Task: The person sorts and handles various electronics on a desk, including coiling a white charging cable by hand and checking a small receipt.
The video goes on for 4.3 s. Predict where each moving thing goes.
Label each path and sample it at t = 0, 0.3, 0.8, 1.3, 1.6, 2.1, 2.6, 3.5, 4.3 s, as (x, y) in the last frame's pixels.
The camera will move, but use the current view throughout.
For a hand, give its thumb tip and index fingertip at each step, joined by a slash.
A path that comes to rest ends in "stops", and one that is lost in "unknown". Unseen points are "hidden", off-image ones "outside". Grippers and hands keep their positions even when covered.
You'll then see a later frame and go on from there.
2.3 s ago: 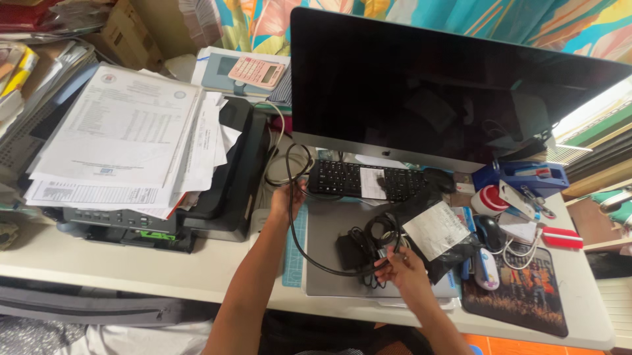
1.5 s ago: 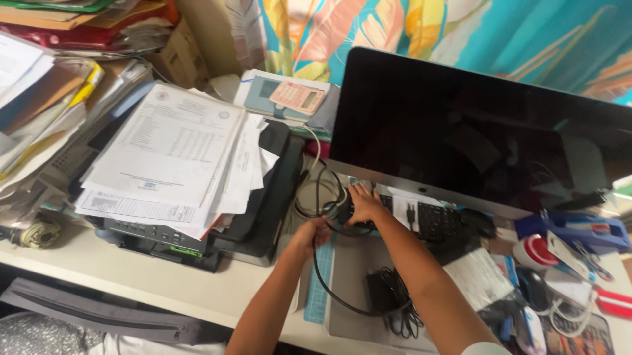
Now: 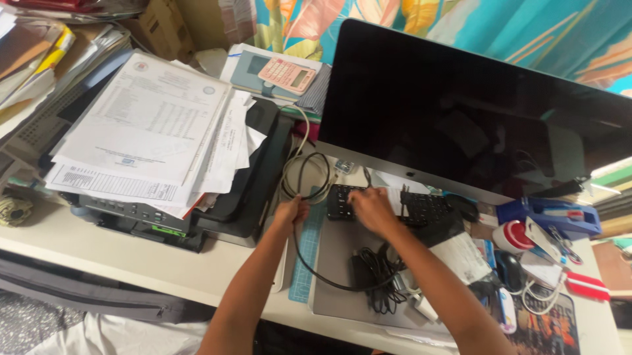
thick black power cable: (296, 242) (293, 239) (274, 258) (257, 250) (260, 251) (284, 232) (327, 254) (313, 215) (312, 245)
left hand: (300, 193)/(306, 201) (295, 200)/(296, 194) (278, 213)/(284, 208) (257, 210)/(259, 195) (261, 221)/(266, 202) (273, 246)/(278, 211) (310, 347)/(330, 312) (282, 165)/(288, 162) (289, 222)/(299, 218)
right hand: (356, 199)/(351, 198) (345, 237)/(336, 229) (375, 260)/(361, 243) (360, 275)/(366, 273) (385, 235)/(400, 222) (323, 253)/(332, 223) (352, 202)/(348, 200) (411, 266)/(388, 265) (345, 257)/(345, 250)

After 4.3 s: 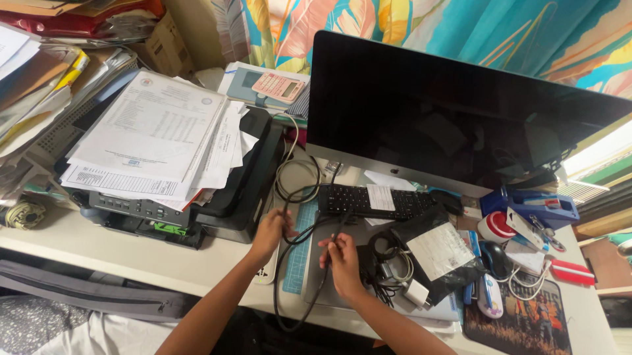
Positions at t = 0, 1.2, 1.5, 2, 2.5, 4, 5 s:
thick black power cable: (301, 235) (315, 203) (316, 207) (329, 200) (354, 219) (349, 158) (305, 184)
left hand: (279, 214)/(289, 211) (328, 214)/(333, 209) (334, 214)/(338, 205) (336, 230)/(341, 223) (316, 236)/(318, 235) (302, 182)/(302, 197) (275, 151)/(284, 167)
right hand: (331, 243)/(331, 237) (340, 224)/(323, 213) (357, 184)/(339, 167) (300, 278)/(297, 275) (379, 120)/(385, 129) unknown

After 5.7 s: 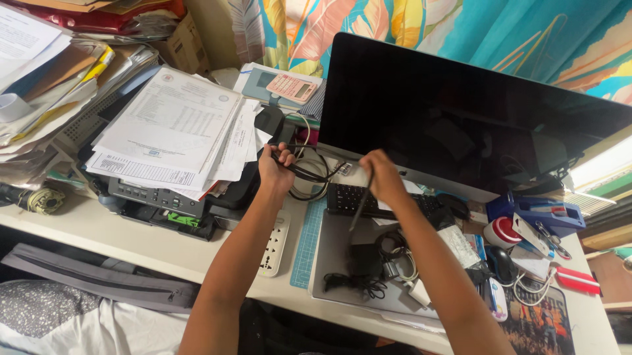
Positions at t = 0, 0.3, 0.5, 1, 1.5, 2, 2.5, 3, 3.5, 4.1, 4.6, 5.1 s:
thick black power cable: (311, 173) (317, 174) (315, 176) (308, 169) (321, 192) (327, 195) (325, 197) (324, 199) (323, 194) (329, 192) (332, 186) (324, 179)
left hand: (264, 145)/(274, 148) (273, 144)/(283, 148) (296, 146)/(312, 149) (300, 157)/(308, 162) (320, 176)/(333, 192) (324, 179)/(330, 205) (309, 168)/(317, 181) (303, 167)/(312, 175) (295, 166)/(304, 174) (305, 170)/(310, 177) (303, 170)/(310, 179) (306, 173)/(315, 180)
right hand: (361, 161)/(361, 162) (351, 161)/(355, 164) (326, 159)/(325, 164) (311, 188)/(318, 185) (336, 184)/(305, 159) (349, 183)/(331, 167) (328, 180)/(325, 175) (328, 178)/(331, 169) (335, 174)/(332, 169) (344, 168)/(349, 166) (344, 162)/(352, 167) (366, 160)/(366, 155)

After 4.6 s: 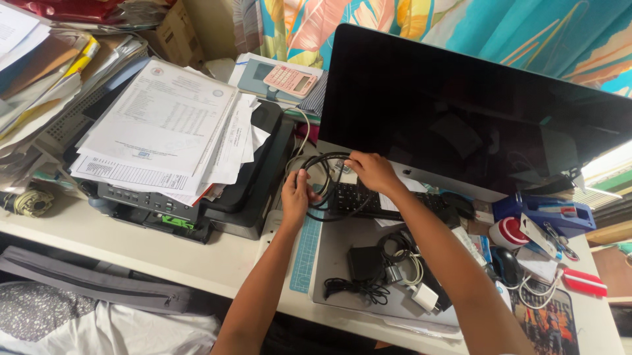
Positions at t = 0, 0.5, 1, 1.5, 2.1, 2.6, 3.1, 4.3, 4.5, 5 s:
thick black power cable: (334, 187) (325, 180) (322, 184) (320, 180) (315, 172) (331, 170) (326, 168) (364, 190) (365, 192) (344, 184)
left hand: (303, 171)/(310, 180) (306, 175)/(316, 181) (299, 168)/(316, 175) (306, 181)/(312, 189) (285, 174)/(304, 181) (321, 182)/(324, 191) (289, 148)/(297, 167) (354, 213)/(354, 203) (361, 217)/(362, 212) (339, 209)/(342, 204)
right hand: (346, 162)/(354, 167) (370, 159)/(370, 153) (334, 160)/(327, 153) (332, 159)/(339, 175) (333, 184)/(340, 152) (344, 176)/(357, 160) (354, 185)/(356, 181) (376, 174)/(372, 169) (391, 181)/(382, 183) (365, 203)/(364, 196)

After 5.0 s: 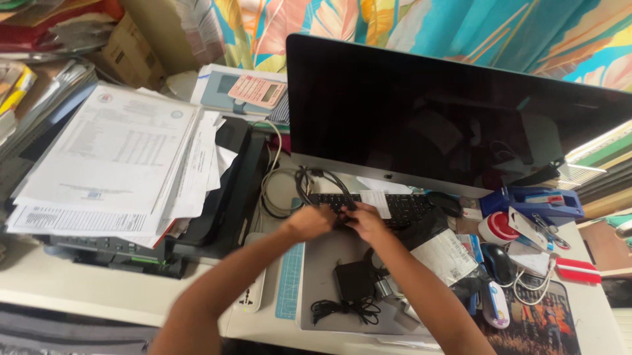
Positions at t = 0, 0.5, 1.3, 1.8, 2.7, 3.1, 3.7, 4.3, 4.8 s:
thick black power cable: (324, 194) (285, 186) stops
black power adapter with bundled cord: (353, 283) (353, 283) (353, 283) (353, 283) (353, 283) (353, 283) (347, 310) (292, 196) (290, 225)
black keyboard with paper slip: (373, 209) (373, 209) (372, 202) (372, 205) (370, 196) stops
left hand: (320, 222)/(323, 217) (268, 212)/(267, 206) (295, 219)/(297, 204) (292, 222)/(292, 207) (325, 249)/(312, 219) (322, 243)/(306, 212) (343, 316)/(354, 271) (294, 215)/(290, 180) (292, 246)/(282, 210)
right hand: (348, 211)/(346, 203) (291, 210)/(303, 207) (331, 230)/(333, 183) (333, 221)/(340, 184) (439, 284)/(448, 271) (414, 277)/(429, 265) (361, 323)/(358, 295) (364, 303)/(364, 288) (364, 301)/(362, 287)

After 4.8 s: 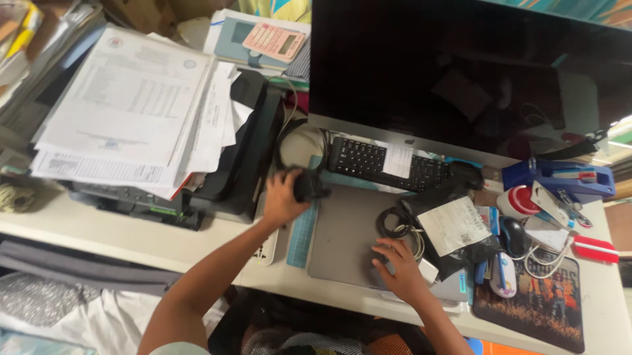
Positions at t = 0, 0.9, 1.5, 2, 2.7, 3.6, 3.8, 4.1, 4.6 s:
black power adapter with bundled cord: (307, 186) (306, 198) (306, 198) (306, 198) (319, 187) (316, 182) (308, 139) (307, 131) (309, 138)
left hand: (307, 207)/(299, 171) (265, 221)/(269, 212) (238, 275)/(239, 251) (244, 260)/(249, 249) (324, 204)/(316, 176) (321, 199)/(313, 173) (321, 158)/(303, 146) (322, 147)/(301, 139) (318, 151)/(301, 134)
right hand: (376, 264)/(375, 251) (323, 267)/(317, 248) (274, 221)/(270, 206) (271, 238)/(269, 215) (414, 261)/(424, 246) stops

